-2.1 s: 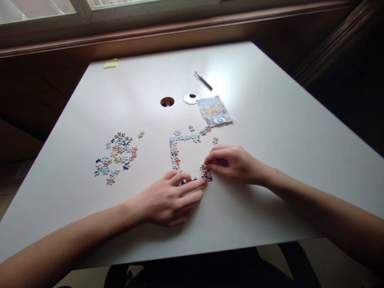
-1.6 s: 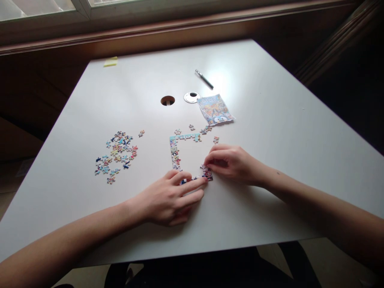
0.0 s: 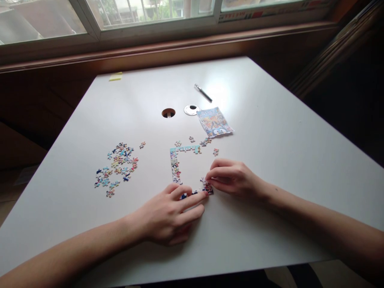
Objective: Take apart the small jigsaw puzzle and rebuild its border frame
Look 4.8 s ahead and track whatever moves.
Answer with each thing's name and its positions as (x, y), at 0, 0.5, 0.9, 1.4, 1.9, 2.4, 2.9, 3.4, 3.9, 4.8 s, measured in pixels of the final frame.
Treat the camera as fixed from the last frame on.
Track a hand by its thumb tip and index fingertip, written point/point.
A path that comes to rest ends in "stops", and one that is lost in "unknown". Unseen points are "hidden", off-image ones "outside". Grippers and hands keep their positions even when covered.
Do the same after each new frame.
dark multicolored jigsaw piece: (208, 140) (208, 140) (208, 140) (212, 139) (207, 170) (204, 172) stops
right hand: (211, 181)/(208, 183) (221, 159)/(219, 159) (213, 139)/(208, 135) (214, 141)/(207, 140) (211, 169)/(209, 168) (207, 171)/(199, 170) (208, 172)/(202, 172) (207, 172)/(202, 173) (209, 173)/(203, 175) (213, 181)/(210, 181)

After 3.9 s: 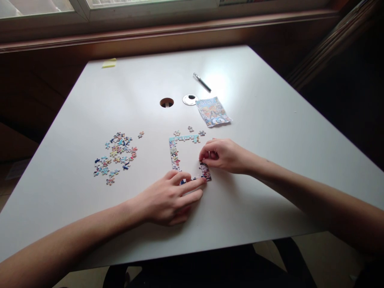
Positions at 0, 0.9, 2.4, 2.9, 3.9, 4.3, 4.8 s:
reddish multicolored jigsaw piece: (214, 140) (214, 140) (216, 143) (215, 145) (198, 155) stops
right hand: (207, 160)/(201, 162) (211, 167)/(208, 168) (222, 141)/(217, 142) (220, 144)/(220, 146) (204, 151)/(200, 154) (206, 154)/(200, 156) (206, 154)/(201, 156)

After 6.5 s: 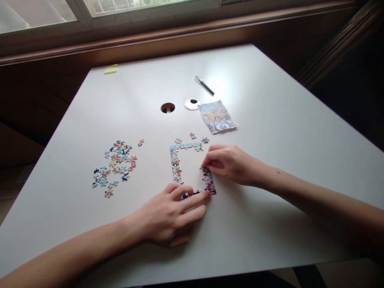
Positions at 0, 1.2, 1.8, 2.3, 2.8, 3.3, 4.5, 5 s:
blue-gray jigsaw piece: (205, 140) (205, 140) (205, 140) (205, 140) (205, 141) (209, 149) (203, 161) (204, 161)
right hand: (207, 166)/(205, 170) (216, 160)/(212, 158) (220, 139)/(219, 138) (214, 141)/(210, 140) (210, 142)/(207, 140) (211, 146)/(205, 146) (206, 160)/(202, 161) (206, 160)/(203, 162)

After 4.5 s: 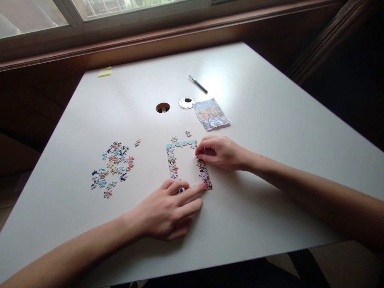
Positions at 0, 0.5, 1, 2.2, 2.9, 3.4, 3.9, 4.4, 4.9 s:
small multicolored jigsaw piece: (188, 134) (188, 134) (188, 134) (199, 150) (197, 153) (197, 153) (197, 154) (196, 155) hidden
right hand: (201, 156)/(198, 157) (201, 156)/(198, 158) (201, 159)/(198, 165) (201, 148)/(198, 150) (200, 151)/(195, 152) (198, 151)/(194, 153) (197, 151)/(195, 156) (198, 145)/(195, 148) (173, 137)/(174, 136)

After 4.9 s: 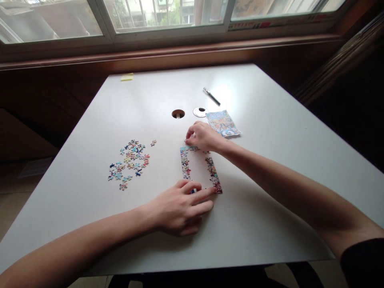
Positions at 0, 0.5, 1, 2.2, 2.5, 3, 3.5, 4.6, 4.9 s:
pale blue-green jigsaw piece: (187, 142) (187, 137) (210, 150) (208, 152) (207, 154) (207, 154) (207, 154) hidden hidden
left hand: (197, 223)/(208, 207) (198, 221)/(208, 207) (198, 222)/(208, 208) (198, 222)/(209, 207) (198, 223)/(208, 207) (199, 222)/(208, 207) (198, 221)/(208, 207) (194, 193)/(194, 157) (195, 194)/(191, 154)
right hand: (186, 141)/(188, 140) (189, 138)/(188, 135) (211, 149)/(207, 151) (208, 152)/(205, 156) (213, 144)/(210, 146) (211, 155)/(208, 152) (212, 155)/(210, 158) (211, 186)/(204, 149) (212, 192)/(204, 153)

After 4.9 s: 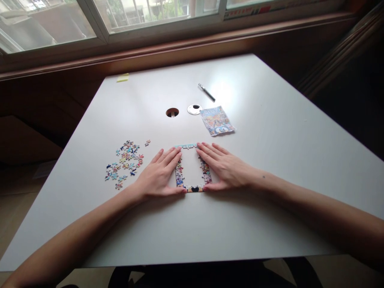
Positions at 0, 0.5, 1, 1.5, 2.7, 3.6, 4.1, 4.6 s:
pile of loose jigsaw pieces: (125, 163) (125, 163) (125, 163) (128, 161) (142, 146) stops
left hand: (187, 192)/(184, 153) (187, 189)/(182, 150) (179, 184)/(184, 165) (134, 181)/(118, 154) (146, 168)/(151, 166) (130, 157)/(136, 158) (128, 152)/(132, 148) (127, 149)/(132, 147)
right hand: (204, 190)/(196, 151) (205, 187)/(198, 151) (209, 168)/(201, 149) (213, 158)/(223, 163) (214, 161)/(223, 165) stops

